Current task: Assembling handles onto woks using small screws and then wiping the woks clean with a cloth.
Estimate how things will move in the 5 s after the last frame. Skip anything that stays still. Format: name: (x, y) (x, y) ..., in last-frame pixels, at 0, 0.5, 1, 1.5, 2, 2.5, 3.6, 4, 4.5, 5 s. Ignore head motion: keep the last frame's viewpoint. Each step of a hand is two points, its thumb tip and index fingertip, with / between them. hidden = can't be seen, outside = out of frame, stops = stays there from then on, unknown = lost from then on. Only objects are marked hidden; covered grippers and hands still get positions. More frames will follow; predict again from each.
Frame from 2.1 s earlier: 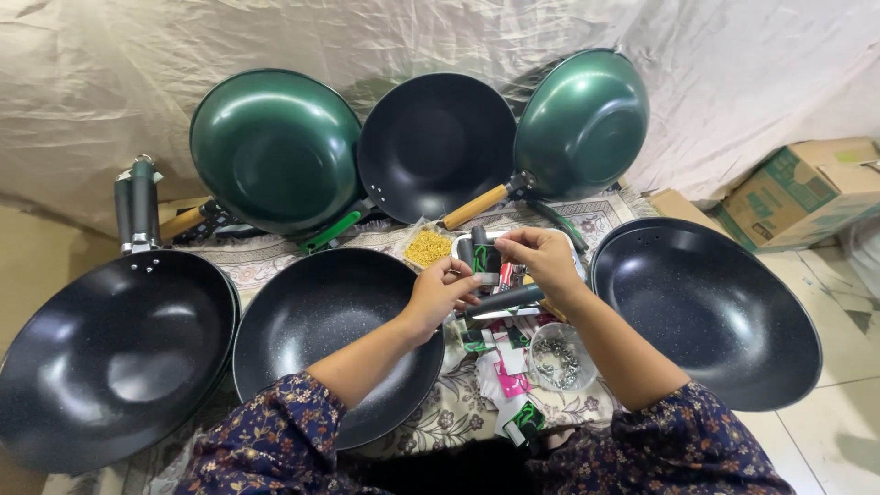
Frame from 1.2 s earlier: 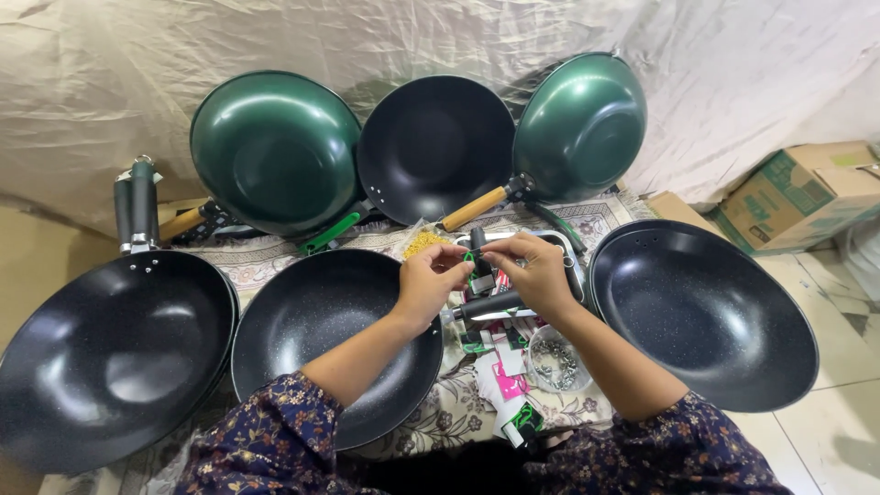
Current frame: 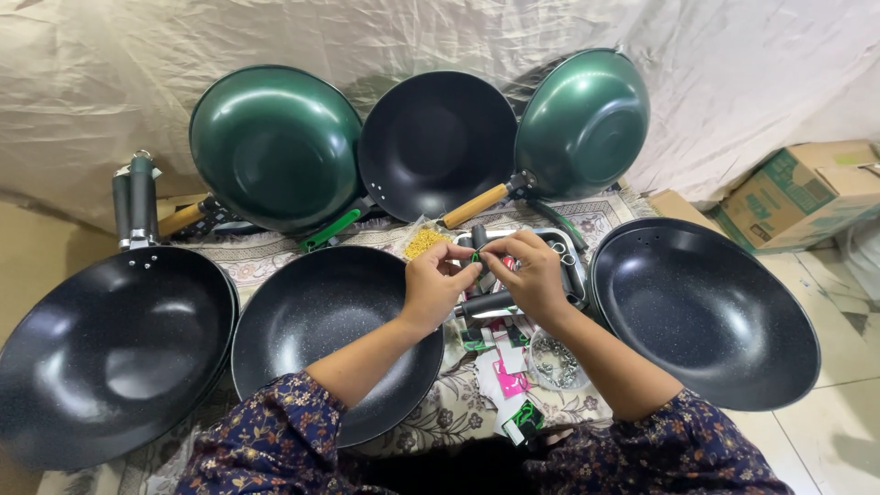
green and black hang tag with string: (476, 257) (475, 256) (478, 256) (484, 264) (477, 260) (478, 260) (479, 263) (481, 263) (479, 266) (476, 277)

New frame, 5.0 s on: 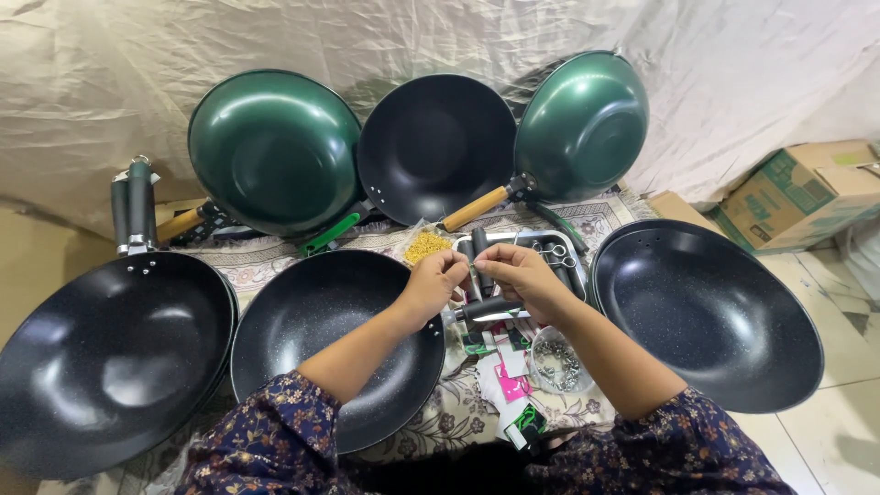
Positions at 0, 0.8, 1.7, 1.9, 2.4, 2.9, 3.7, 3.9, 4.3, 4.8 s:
green and black hang tag with string: (473, 281) (472, 286) (473, 287) (471, 288) (479, 274) (483, 272) stops
left hand: (468, 267)/(471, 272) (468, 271)/(477, 272) (472, 276)/(468, 265) (470, 276)/(467, 254) (478, 278)/(470, 259) (474, 274)/(467, 252) (467, 268)/(467, 249) (462, 268)/(468, 251) (454, 260)/(460, 248) (456, 256)/(452, 251)
right hand: (478, 267)/(476, 265) (479, 274)/(478, 271) (480, 271)/(479, 269) (479, 272)/(479, 271) (479, 286)/(472, 258) (478, 301)/(473, 255) (480, 294)/(482, 250) (483, 297)/(480, 242) (494, 265)/(480, 241) (487, 266)/(485, 256)

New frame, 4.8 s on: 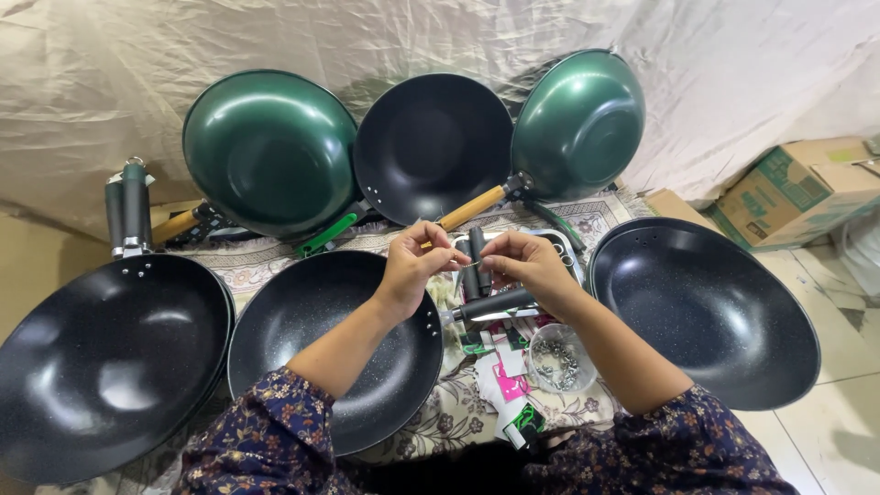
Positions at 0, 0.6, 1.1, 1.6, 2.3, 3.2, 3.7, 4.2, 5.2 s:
green and black hang tag with string: (481, 264) (507, 260) (542, 275) (561, 287) (559, 299) (543, 282) stops
left hand: (451, 252)/(448, 247) (485, 263)/(481, 260) (538, 277)/(537, 268) (555, 282)/(554, 267) (547, 296)/(550, 277) (550, 295)/(543, 278) (544, 281)/(542, 279) (540, 276)/(537, 280) (539, 274)/(536, 279)
right hand: (483, 262)/(481, 253) (515, 272)/(509, 258) (545, 282)/(543, 269) (569, 287)/(568, 281) (568, 289)/(567, 284) (555, 287)/(550, 290) (551, 286)/(543, 288) stops

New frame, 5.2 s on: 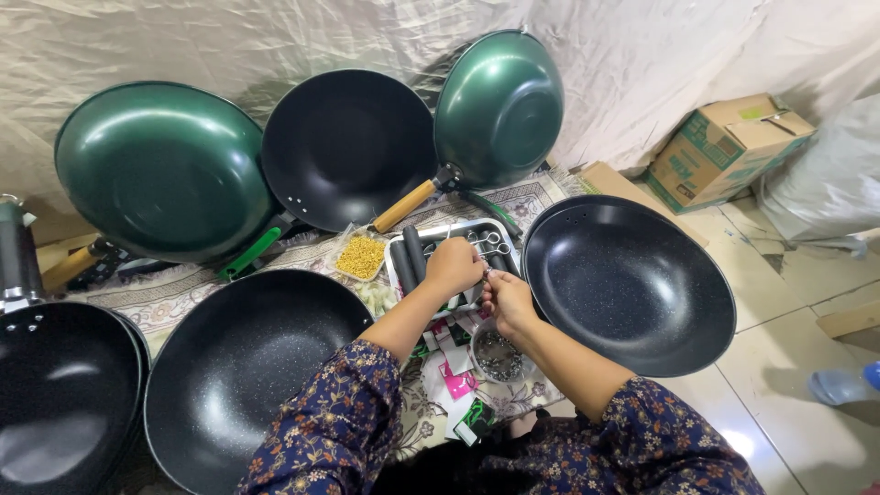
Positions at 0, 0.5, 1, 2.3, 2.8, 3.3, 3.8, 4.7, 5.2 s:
left hand: (478, 265)/(475, 271) (482, 266)/(481, 268) (478, 250)/(477, 254) (481, 256)/(482, 254) (478, 258)/(476, 242) (480, 264)/(476, 243) stops
right hand: (492, 271)/(486, 274) (489, 271)/(484, 273) (492, 276)/(490, 267) (496, 268)/(492, 256) (492, 262)/(492, 254) (490, 261)/(491, 254) (491, 259)/(492, 256) stops

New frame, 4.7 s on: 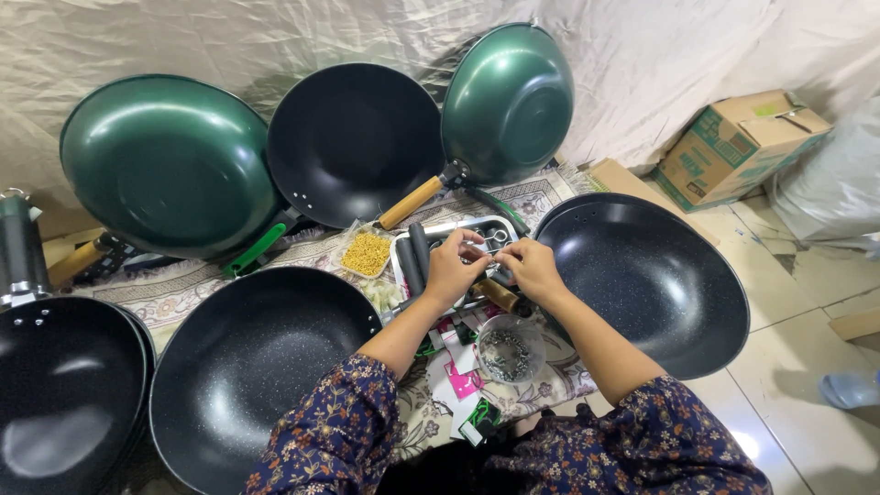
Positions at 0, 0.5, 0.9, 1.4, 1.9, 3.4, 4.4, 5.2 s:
left hand: (488, 261)/(480, 243) (489, 262)/(481, 245) (488, 261)/(478, 247) (489, 260)/(478, 246) (491, 261)/(490, 256) (492, 260)/(486, 264) (488, 262)/(472, 249) (487, 264)/(471, 247)

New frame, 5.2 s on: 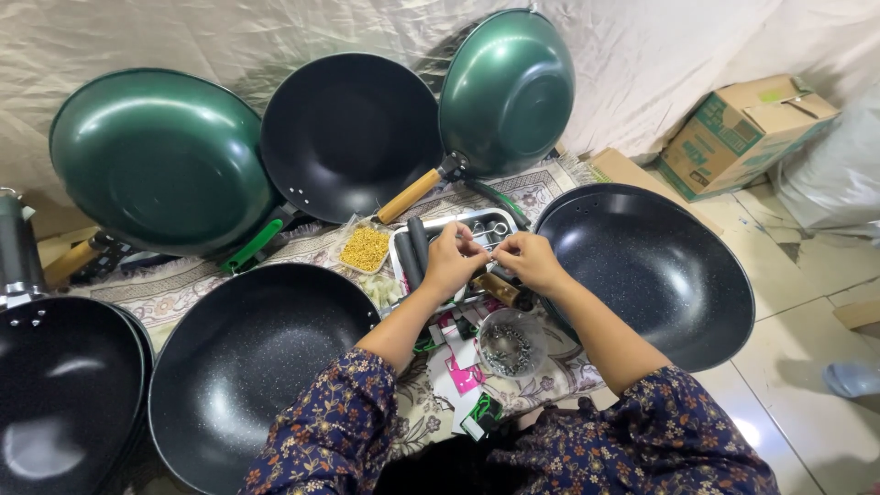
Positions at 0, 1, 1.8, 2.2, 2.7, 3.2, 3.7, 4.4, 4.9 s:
speckled black wok with dark handle: (264, 377) (264, 377) (264, 377) (264, 377) (264, 377) (264, 377) (264, 377) (264, 377) (306, 371)
off-white wiping cloth: hidden hidden (416, 366) (416, 372) (420, 364) (419, 357) (409, 317) (358, 321) (384, 325)
left hand: (486, 258)/(470, 241) (484, 255)/(475, 242) (403, 355)/(400, 350) (402, 352)/(401, 351) (403, 336)/(402, 341) (408, 355)/(398, 336) (396, 308)/(392, 294) (340, 342)/(340, 321) (367, 352)/(368, 321)
right hand: (495, 255)/(495, 253) (498, 248)/(506, 245) (417, 347)/(423, 346) (405, 349)/(407, 347) (414, 344)/(421, 346) (422, 341)/(426, 333) (374, 323)/(373, 295) (360, 343)/(350, 310) (383, 344)/(383, 310)

